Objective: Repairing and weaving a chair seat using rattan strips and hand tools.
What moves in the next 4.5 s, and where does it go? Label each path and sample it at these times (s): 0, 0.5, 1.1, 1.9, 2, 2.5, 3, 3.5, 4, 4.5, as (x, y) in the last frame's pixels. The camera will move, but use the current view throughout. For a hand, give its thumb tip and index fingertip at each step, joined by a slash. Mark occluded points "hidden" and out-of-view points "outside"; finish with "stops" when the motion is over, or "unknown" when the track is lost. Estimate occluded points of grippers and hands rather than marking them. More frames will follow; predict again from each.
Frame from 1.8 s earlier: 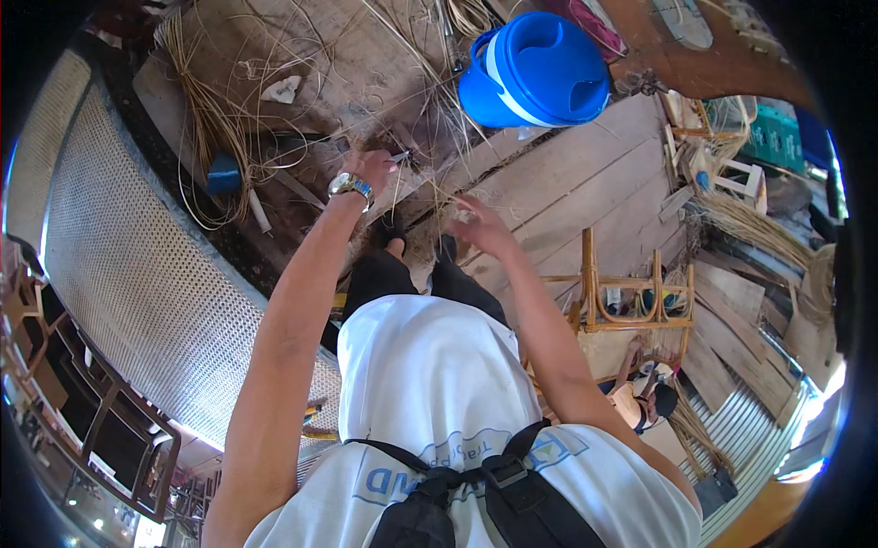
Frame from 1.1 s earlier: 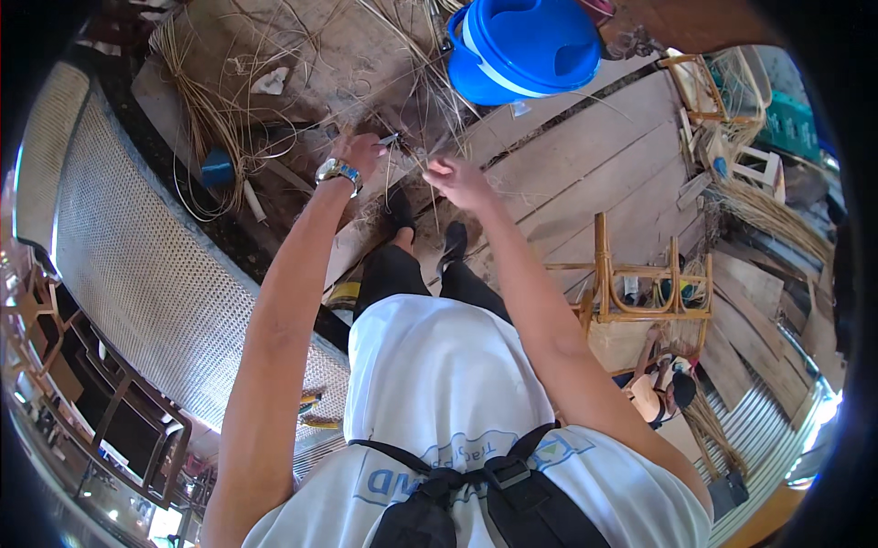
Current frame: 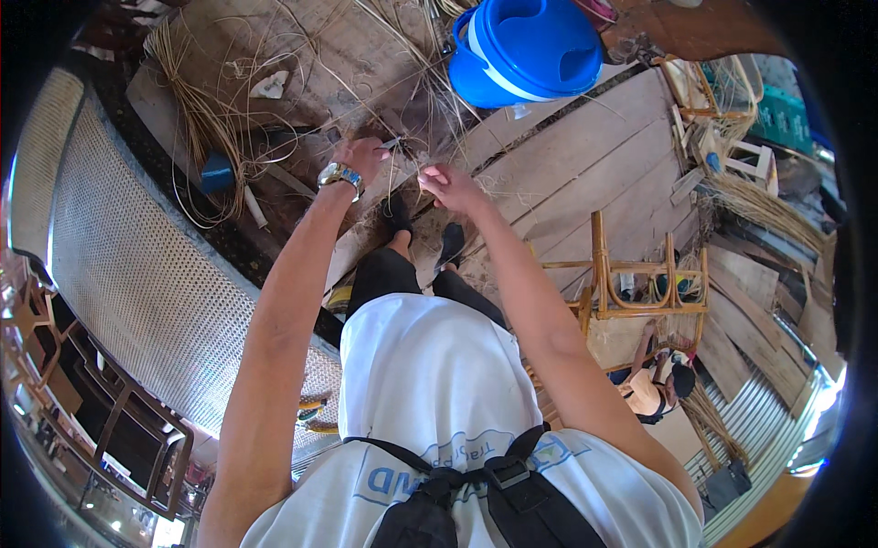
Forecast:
small knife: (387, 144) (398, 142) (405, 132) (415, 120) (416, 118) (393, 173) (364, 250) (246, 289) (212, 329) (228, 367)
thin rattan strip: (414, 164) (450, 195) (528, 329) (527, 324) (527, 319) (541, 278) (491, 238) (474, 230) (467, 251) (426, 286)
left hand: (385, 152)/(379, 152) (381, 156)/(376, 154) (381, 160)/(377, 165) (405, 130)/(407, 122) (403, 111)/(406, 107) (308, 90)/(279, 84) (392, 271)/(391, 274) (279, 296)/(278, 291) (244, 328)/(241, 324) (266, 364)/(261, 362)
right hand: (421, 178)/(425, 174) (508, 277)/(513, 279) (537, 347)/(536, 355) (527, 351)/(524, 355) (527, 353)/(524, 357) (553, 290)/(548, 288) (605, 218)/(608, 217) (691, 204)/(687, 202) (691, 222)/(689, 224) (635, 194)/(650, 186)

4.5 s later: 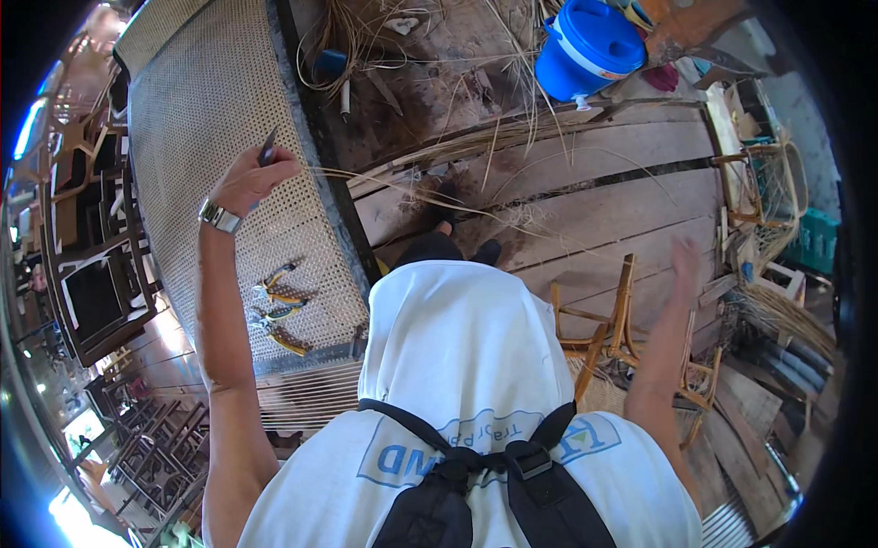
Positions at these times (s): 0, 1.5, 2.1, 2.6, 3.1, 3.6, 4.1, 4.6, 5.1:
small knife: (266, 148) hidden (461, 64) (462, 74) (470, 94) (478, 115) stops
thin rattan strip: (466, 210) (502, 83) (486, 95) (488, 99) (482, 89) (480, 93) (505, 211) (493, 128) (513, 240)
left hand: (298, 166)/(293, 169) outside (481, 77)/(480, 82) (480, 81)/(473, 85) (455, 90)/(448, 97) (473, 114)/(468, 117) (473, 107)/(467, 111) (472, 107)/(465, 108) (473, 113)/(469, 115)
right hand: (674, 239)/(689, 238) (519, 145)/(516, 151) (492, 114)/(494, 118) (500, 117)/(504, 113) (495, 129)/(498, 123) (493, 124)/(496, 135) (549, 355)/(553, 369) (495, 142)/(503, 144) (541, 308)/(544, 311)

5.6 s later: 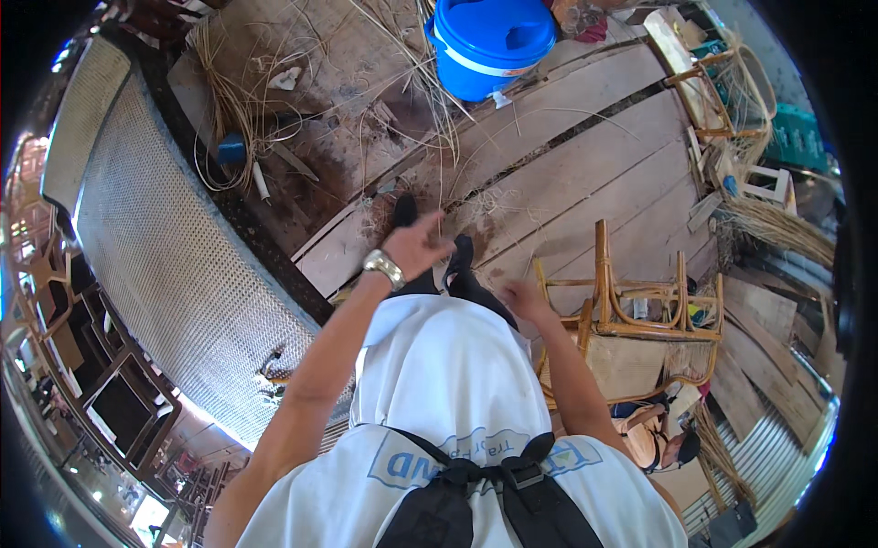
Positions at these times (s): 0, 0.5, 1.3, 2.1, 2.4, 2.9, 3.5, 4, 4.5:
small knife: (347, 206) (296, 316) (377, 310) (329, 287) (304, 274) (192, 458) (236, 370) (262, 380) (226, 362)
thin rattan strip: (473, 271) (409, 235) (402, 303) (396, 288) (373, 289) (195, 368) (172, 300) stops
left hand: (450, 245)/(439, 231) (309, 340)/(305, 345) (375, 325)/(356, 323) (386, 322)/(372, 309) (335, 285)/(352, 284) (194, 439)/(198, 439) (234, 366)/(238, 373) (258, 367)/(252, 373) (221, 343)/(222, 343)
right hand: (501, 294)/(503, 292) (446, 182)/(452, 167) (430, 313)/(411, 303) (405, 283)/(403, 282) (377, 339)/(370, 336) (262, 155)/(265, 150) (241, 249)/(239, 239) (251, 197)/(243, 174) (246, 158)/(247, 158)

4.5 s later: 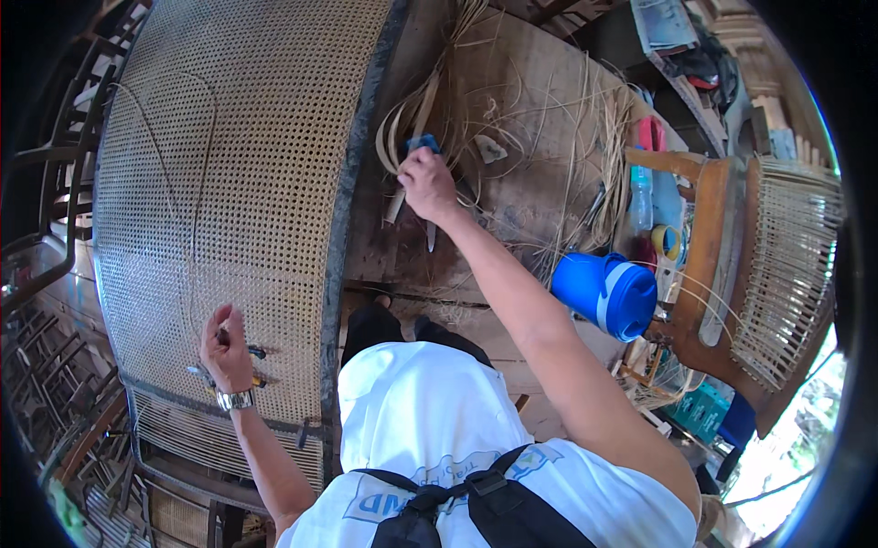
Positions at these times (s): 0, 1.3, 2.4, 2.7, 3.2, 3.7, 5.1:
small knife: (222, 336) (428, 168) (424, 164) (429, 155) (403, 167) (435, 169) (360, 373)
bundle of rattan strips: (418, 112) (469, 139) (462, 145) (462, 143) (460, 147) (458, 143) (430, 151)
left hand: (233, 312)/(228, 308) (457, 179)/(455, 185) (448, 167)/(440, 171) (453, 170)/(448, 171) (434, 173)/(432, 176) (453, 168)/(443, 169) (384, 375)/(385, 382)
right hand: (404, 168)/(404, 167) (475, 206)/(472, 199) (459, 208)/(456, 204) (460, 207)/(457, 202) (457, 211)/(454, 206) (451, 213)/(449, 204) (392, 300)/(373, 294)

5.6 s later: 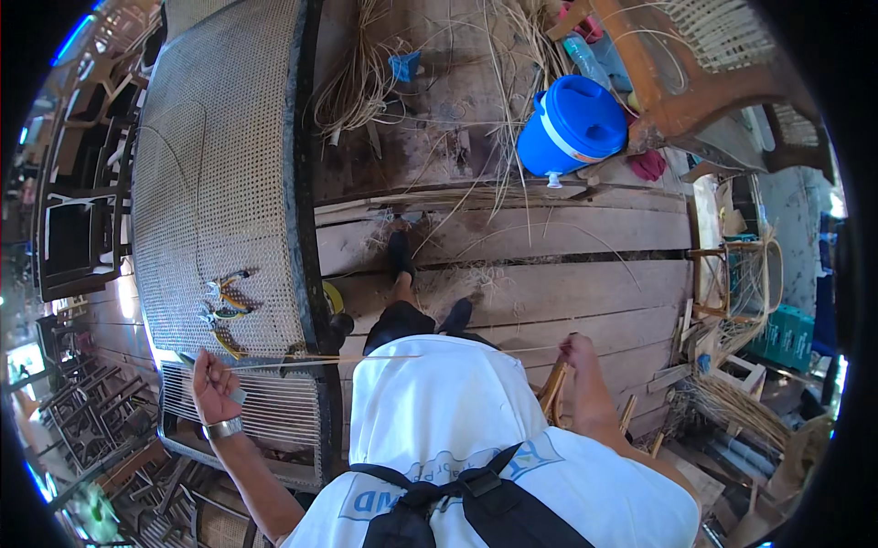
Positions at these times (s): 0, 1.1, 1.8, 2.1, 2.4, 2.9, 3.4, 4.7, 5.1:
small knife: (189, 360) (282, 274) (456, 200) (507, 278) (497, 272) (480, 263) (462, 253) (115, 272) (148, 275)
thin rattan strip: (377, 358) (338, 223) (488, 198) (549, 239) (515, 290) (539, 281) (542, 265) (383, 264) (297, 251)
blue cloth: (403, 66) (412, 70) (516, 253) (535, 277) (617, 278) (593, 256) (650, 277) (491, 240) (382, 111)
left hand: (201, 352)/(211, 361) (299, 274)/(305, 274) (469, 210)/(470, 232) (520, 287)/(512, 297) (427, 294)/(418, 306) (359, 221)/(339, 199) (471, 269)/(462, 279) (134, 246)/(133, 245) (168, 269)/(169, 268)
right hand: (561, 328)/(558, 331) (414, 82)/(423, 62) (545, 262)/(506, 243) (535, 275)/(526, 270) (618, 271)/(614, 270) (600, 250)/(595, 246) (652, 272)/(650, 268) (483, 245)/(480, 231) (374, 120)/(390, 82)

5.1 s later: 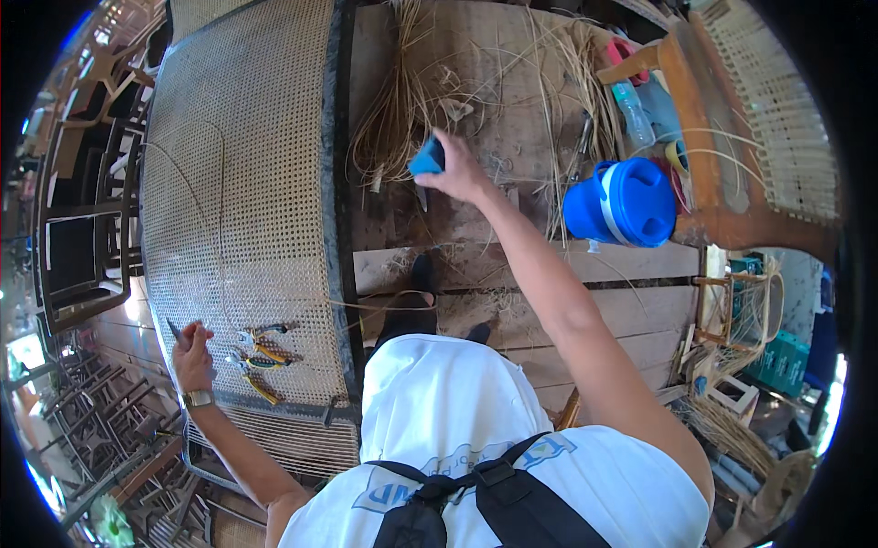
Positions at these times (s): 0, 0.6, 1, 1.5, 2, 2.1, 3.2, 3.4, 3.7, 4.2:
small knife: (176, 333) (348, 278) (435, 330) (410, 347) (313, 344) (309, 345) (316, 370) (318, 366) (319, 363) (328, 364)
thin rattan strip: (336, 304) (428, 294) (462, 340) (448, 356) (493, 368) (496, 375) (493, 380) (497, 377) (498, 374) (511, 378)
blue cloth: (428, 158) (396, 138) stops
left hand: (199, 328)/(197, 322) (366, 291)/(365, 289) (442, 347)/(443, 338) (421, 363)/(417, 354) (342, 351)/(331, 349) (337, 355)/(326, 354) (347, 380)/(341, 380) (348, 377)/(341, 378) (349, 373)/(344, 372) (348, 366)/(336, 368)
right hand: (422, 171)/(440, 128) (512, 305)/(509, 300) (486, 359)/(484, 342) (548, 382)/(551, 354) (600, 383)/(602, 383) (607, 388)/(609, 389) (640, 364)/(638, 364) (640, 361)/(637, 362) (638, 361)/(635, 366) (632, 369)/(633, 379)

